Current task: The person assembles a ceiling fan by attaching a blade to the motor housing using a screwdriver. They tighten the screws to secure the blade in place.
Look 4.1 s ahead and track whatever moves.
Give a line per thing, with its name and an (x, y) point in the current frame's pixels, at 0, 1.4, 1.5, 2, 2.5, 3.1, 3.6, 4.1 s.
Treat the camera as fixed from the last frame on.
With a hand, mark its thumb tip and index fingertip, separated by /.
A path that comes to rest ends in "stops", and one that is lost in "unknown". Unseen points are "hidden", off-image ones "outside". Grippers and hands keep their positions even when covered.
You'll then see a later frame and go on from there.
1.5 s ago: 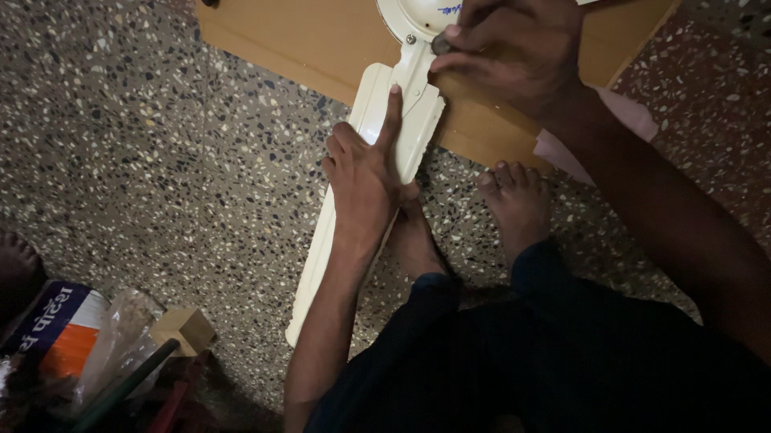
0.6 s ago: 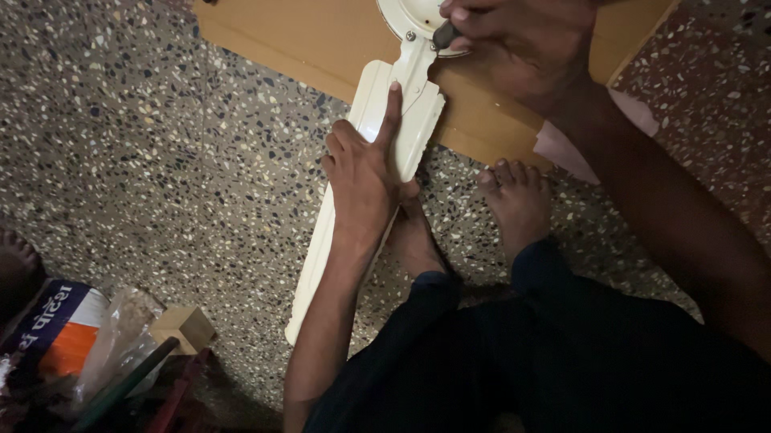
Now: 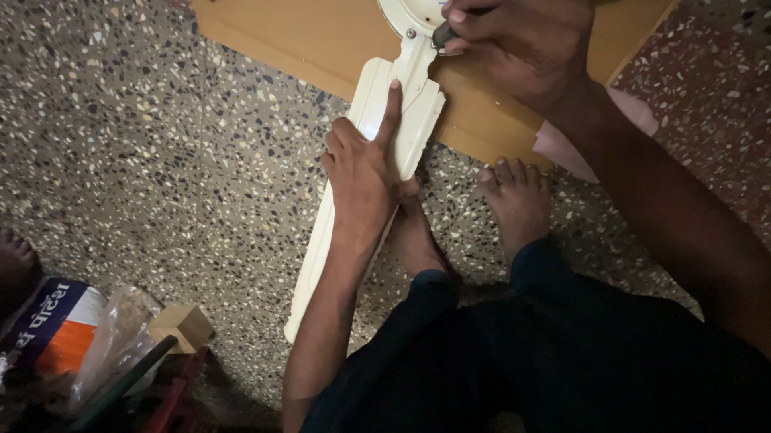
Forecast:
right hand: (445, 38)/(460, 22) (448, 56)/(465, 29) (448, 55)/(463, 24) (444, 58)/(465, 34) (452, 55)/(471, 25) (452, 49)/(475, 30) (442, 44)/(450, 28) (439, 63)/(447, 40)

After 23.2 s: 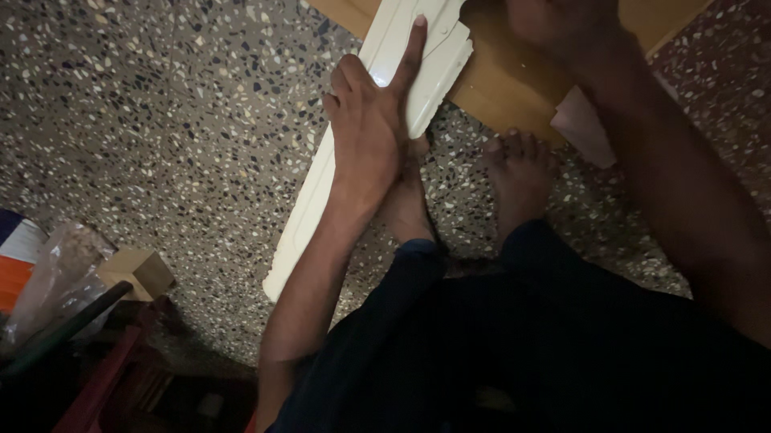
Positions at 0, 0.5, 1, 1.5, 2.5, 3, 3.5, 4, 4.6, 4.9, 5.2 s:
left hand: (391, 115)/(418, 16) (398, 126)/(416, 26) (400, 141)/(405, 27) (408, 144)/(399, 36) (418, 125)/(399, 6) (422, 126)/outside (423, 127)/outside (426, 126)/outside (426, 124)/outside stops

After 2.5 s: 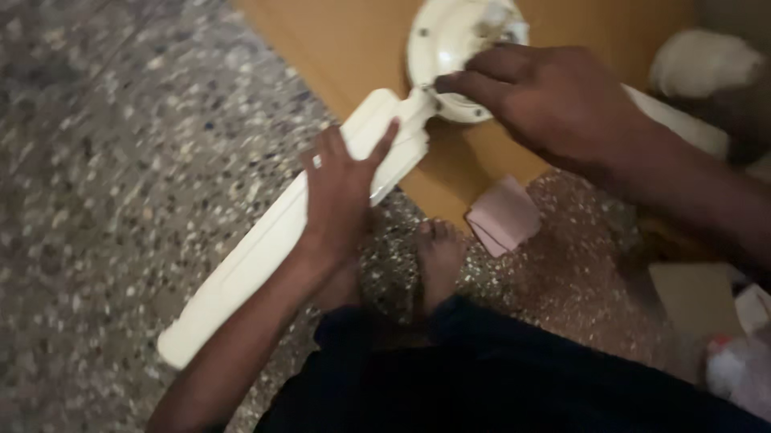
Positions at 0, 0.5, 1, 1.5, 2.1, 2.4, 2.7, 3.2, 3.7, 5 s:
dark-handled screwdriver: (443, 84) (455, 83) (462, 81) (461, 76) (467, 77) (467, 77) (467, 76) (468, 76) (471, 76) (467, 70)
left hand: (371, 209)/(396, 118) (376, 211)/(406, 117) (375, 212)/(407, 115) (378, 212)/(406, 115) (377, 210)/(407, 114) (377, 208)/(411, 113) (378, 208)/(412, 112) (379, 209)/(410, 112) (378, 207)/(410, 113) (381, 201)/(412, 107)
right hand: (489, 96)/(452, 76) (490, 96)/(469, 76) (472, 97)/(491, 84) (476, 92)/(475, 73) (495, 102)/(472, 79) (492, 105)/(475, 82) (492, 105)/(474, 82) (493, 97)/(488, 73) (499, 93)/(483, 69) (499, 99)/(471, 69)

